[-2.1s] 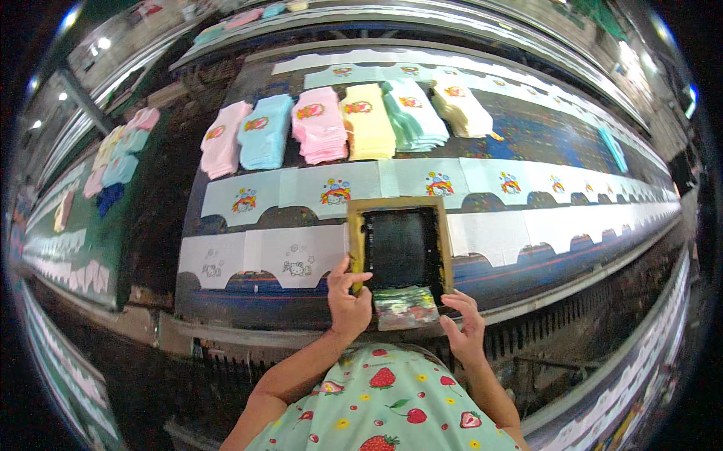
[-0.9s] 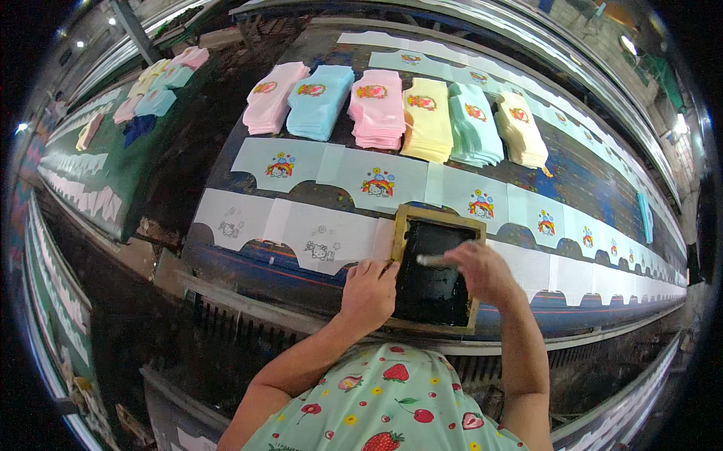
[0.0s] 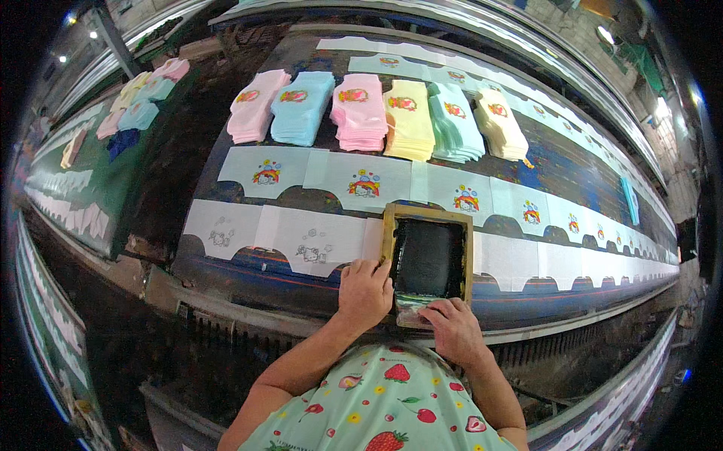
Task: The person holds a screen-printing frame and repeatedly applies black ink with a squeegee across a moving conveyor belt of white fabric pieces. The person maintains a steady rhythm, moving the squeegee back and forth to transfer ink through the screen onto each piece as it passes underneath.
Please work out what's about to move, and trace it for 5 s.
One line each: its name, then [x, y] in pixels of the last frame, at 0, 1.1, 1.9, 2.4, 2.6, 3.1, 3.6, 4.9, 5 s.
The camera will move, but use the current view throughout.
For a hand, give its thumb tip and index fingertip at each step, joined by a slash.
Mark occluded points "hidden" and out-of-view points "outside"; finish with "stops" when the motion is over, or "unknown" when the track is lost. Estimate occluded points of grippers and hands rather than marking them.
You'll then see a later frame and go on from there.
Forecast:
wooden screen-printing frame: [427, 264] [497, 269] [505, 270] [511, 272] [511, 272] [511, 269] [508, 269] [554, 273] [554, 273]
paint-stained squeegee: [423, 312] [494, 315] [506, 314] [513, 266] [515, 240] [509, 298] [508, 312] [562, 307] [562, 307]
left hand: [388, 283]/[387, 263] [458, 295]/[468, 288] [472, 297]/[480, 287] [485, 296]/[483, 275] [483, 296]/[483, 275] [483, 293]/[483, 274] [470, 292]/[477, 270] [532, 290]/[537, 282] [531, 290]/[537, 279]
right hand: [435, 329]/[421, 312] [515, 329]/[522, 313] [510, 331]/[509, 316] [531, 271]/[519, 262] [530, 248]/[520, 239] [520, 308]/[512, 297] [521, 325]/[527, 308] [564, 321]/[567, 309] [564, 318]/[564, 306]

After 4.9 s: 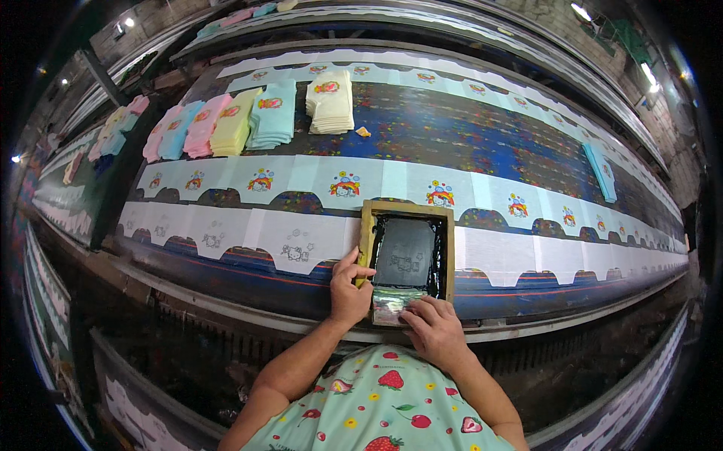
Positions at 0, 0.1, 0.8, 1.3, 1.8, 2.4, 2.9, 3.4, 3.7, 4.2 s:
wooden screen-printing frame: [407, 262] [406, 262] [405, 265] [404, 265] [405, 262] [453, 261] [499, 267] [495, 266] [497, 263] [499, 269]
paint-stained squeegee: [401, 308] [401, 308] [412, 218] [403, 278] [398, 310] [450, 313] [499, 309] [502, 308] [505, 304] [506, 254]
left hand: [365, 282]/[371, 272] [365, 282]/[369, 268] [370, 283]/[367, 258] [366, 282]/[365, 259] [364, 282]/[363, 254] [409, 285]/[416, 275] [462, 286]/[470, 276] [462, 286]/[470, 278] [465, 286]/[472, 280] [468, 292]/[468, 268]
right hand: [413, 330]/[406, 312] [411, 326]/[402, 307] [430, 227]/[418, 215] [421, 293]/[407, 275] [411, 335]/[411, 313] [478, 324]/[486, 307] [523, 319]/[529, 303] [506, 326]/[505, 312] [518, 313]/[509, 302] [523, 258]/[512, 248]

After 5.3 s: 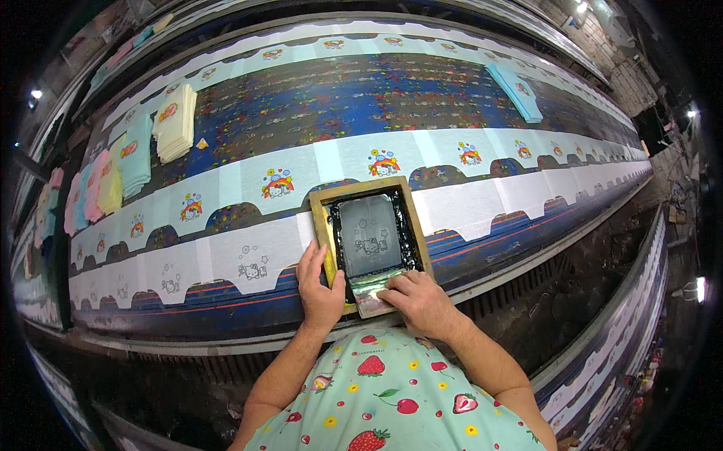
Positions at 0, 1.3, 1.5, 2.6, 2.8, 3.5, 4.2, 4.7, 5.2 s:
wooden screen-printing frame: [372, 242] [469, 219] [468, 218] [469, 221] [468, 222] [469, 221] [492, 211] [527, 203] [528, 202]
paint-stained squeegee: [380, 292] [479, 261] [481, 260] [463, 185] [469, 207] [483, 241] [506, 244] [538, 231] [540, 229]
left hand: [338, 275]/[326, 247] [438, 248]/[445, 234] [435, 247]/[441, 234] [438, 246]/[436, 225] [436, 249]/[436, 226] [439, 247]/[434, 223] [463, 240]/[471, 225] [507, 225]/[512, 212] [508, 225]/[511, 213]
right hand: [396, 308]/[384, 295] [506, 263]/[508, 247] [503, 268]/[505, 252] [481, 187]/[468, 181] [487, 211]/[476, 204] [499, 244]/[498, 231] [519, 244]/[521, 233] [549, 233]/[552, 224] [554, 232]/[555, 222]

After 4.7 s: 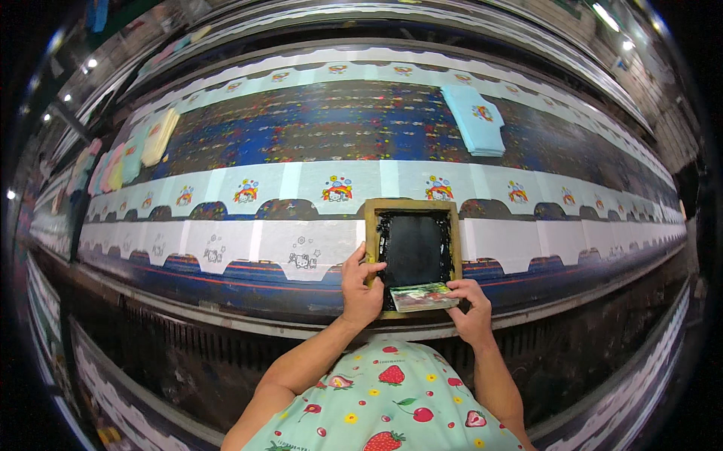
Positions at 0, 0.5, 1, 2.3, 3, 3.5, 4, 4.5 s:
paint-stained squeegee: [425, 298] [431, 297] [429, 297] [427, 295] [418, 220] [419, 248] [419, 306] [421, 308]
left hand: [375, 279]/[382, 265] [383, 279]/[388, 266] [382, 311]/[385, 303] [355, 431]/[370, 440] [376, 287]/[380, 262] [371, 288]/[377, 266] [379, 284]/[381, 259] [379, 282]/[384, 262]
right hand: [447, 305]/[450, 294] [459, 306]/[458, 293] [446, 308]/[434, 295] [448, 302]/[435, 292] [441, 225]/[427, 214] [441, 255]/[424, 245] [434, 321]/[422, 306] [453, 312]/[460, 291]

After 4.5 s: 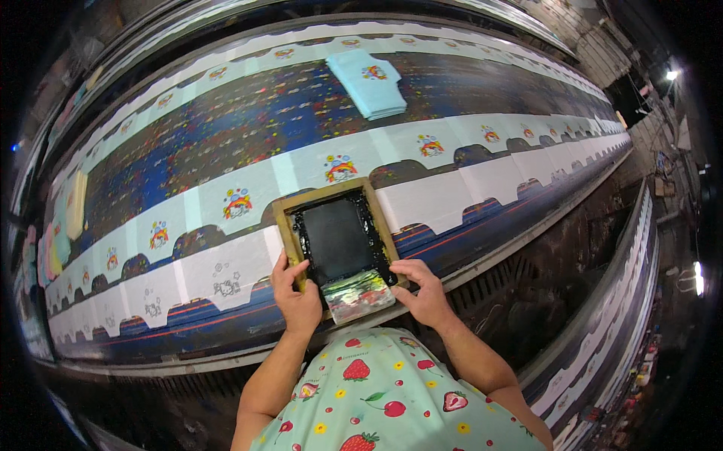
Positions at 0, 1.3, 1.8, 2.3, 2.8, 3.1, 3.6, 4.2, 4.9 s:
wooden screen-printing frame: [339, 245] [438, 216] [438, 211] [439, 216] [436, 217] [437, 213] [438, 211] [461, 198] [492, 190]
paint-stained squeegee: [358, 297] [460, 255] [460, 248] [435, 188] [445, 220] [455, 248] [459, 251] [479, 242] [517, 220]
left hand: [309, 283]/[305, 262] [415, 244]/[417, 230] [417, 242]/[412, 222] [410, 265]/[409, 240] [408, 265]/[409, 241] [412, 260]/[411, 238] [418, 239]/[412, 215] [437, 231]/[443, 216] [477, 212]/[480, 200]
right hand: [392, 291]/[393, 268] [475, 264]/[473, 248] [476, 251]/[463, 243] [455, 186]/[441, 182] [462, 224]/[449, 217] [471, 255]/[459, 245] [479, 249]/[480, 229] [503, 242]/[503, 225] [527, 233]/[526, 221]

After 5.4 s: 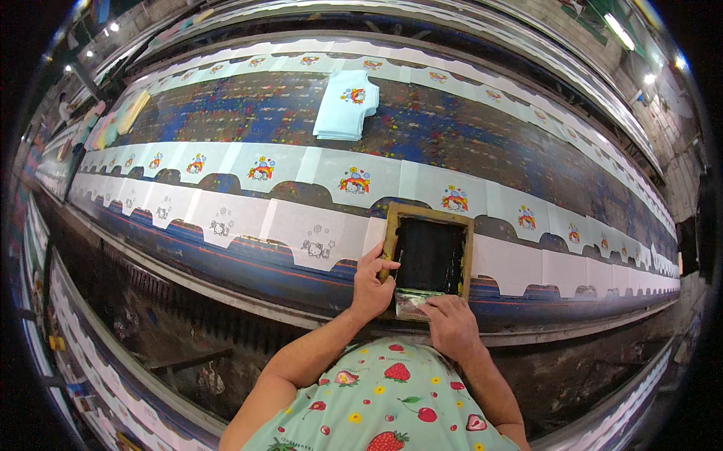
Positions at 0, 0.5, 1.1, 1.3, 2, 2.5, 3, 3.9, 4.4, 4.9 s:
wooden screen-printing frame: [426, 262] [425, 264] [426, 266] [425, 267] [425, 265] [447, 265] [508, 274] [507, 277] stops
paint-stained squeegee: [421, 306] [430, 262] [428, 272] [423, 299] [420, 311] [440, 314] [503, 318] [514, 304] [513, 244] [506, 295]
left hand: [389, 277]/[396, 266] [386, 273]/[388, 251] [386, 275]/[382, 241] [384, 275]/[381, 240] [387, 279]/[388, 254] [402, 284]/[413, 267] [471, 294]/[483, 280] [476, 294]/[483, 272] [464, 316]/[471, 297] [461, 317]/[471, 297]
right hand: [433, 322]/[423, 307] [455, 267]/[441, 256] [445, 283]/[432, 270] [435, 312]/[425, 298] [447, 320]/[458, 302] [468, 327]/[477, 310] [519, 329]/[527, 317] [530, 308]/[521, 299] [528, 253]/[519, 242] [517, 308]/[511, 294]

